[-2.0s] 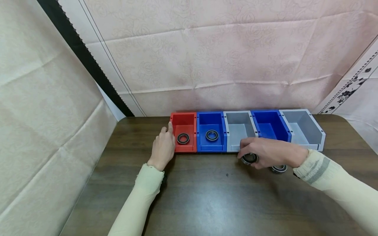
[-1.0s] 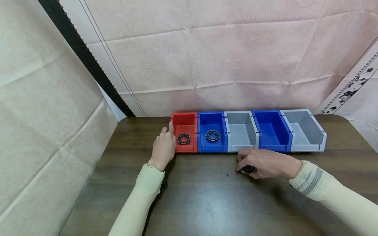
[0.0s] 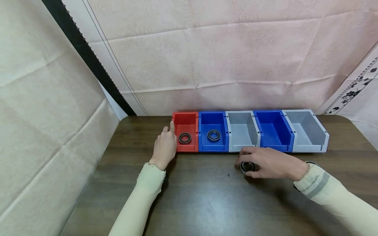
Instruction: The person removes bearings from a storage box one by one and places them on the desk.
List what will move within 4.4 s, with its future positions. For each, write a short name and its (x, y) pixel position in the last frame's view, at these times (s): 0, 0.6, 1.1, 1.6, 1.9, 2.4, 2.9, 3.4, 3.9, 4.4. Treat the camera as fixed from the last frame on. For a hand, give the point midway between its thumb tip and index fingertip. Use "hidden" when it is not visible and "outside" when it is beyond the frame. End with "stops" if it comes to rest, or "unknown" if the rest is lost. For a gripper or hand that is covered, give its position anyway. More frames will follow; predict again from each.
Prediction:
left hand: (173, 128) (173, 128) (174, 129) (174, 128) (174, 127) (178, 128) (188, 138) (187, 141) stops
right hand: (240, 170) (269, 132) (317, 118) (323, 127) stops

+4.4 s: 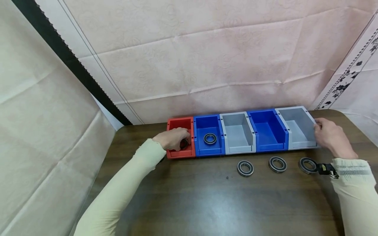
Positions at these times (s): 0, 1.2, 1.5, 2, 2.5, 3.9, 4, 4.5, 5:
black and silver ball bearing: (183, 143) (180, 141) (180, 141) (183, 154) (182, 164) (181, 177) stops
left hand: (184, 147) (181, 147) (181, 148) (184, 160) (183, 171) (183, 183) (183, 183) (185, 183) (197, 168)

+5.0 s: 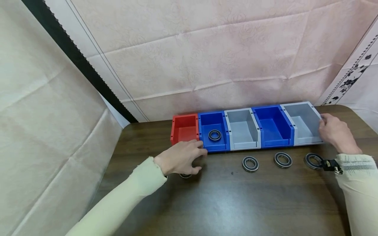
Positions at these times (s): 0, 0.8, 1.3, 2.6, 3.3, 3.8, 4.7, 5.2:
left hand: (202, 164) (214, 141) (217, 137) stops

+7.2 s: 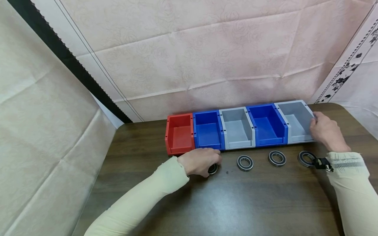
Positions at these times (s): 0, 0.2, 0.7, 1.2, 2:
left hand: (214, 172) (215, 172) (216, 171) (217, 169) (170, 127)

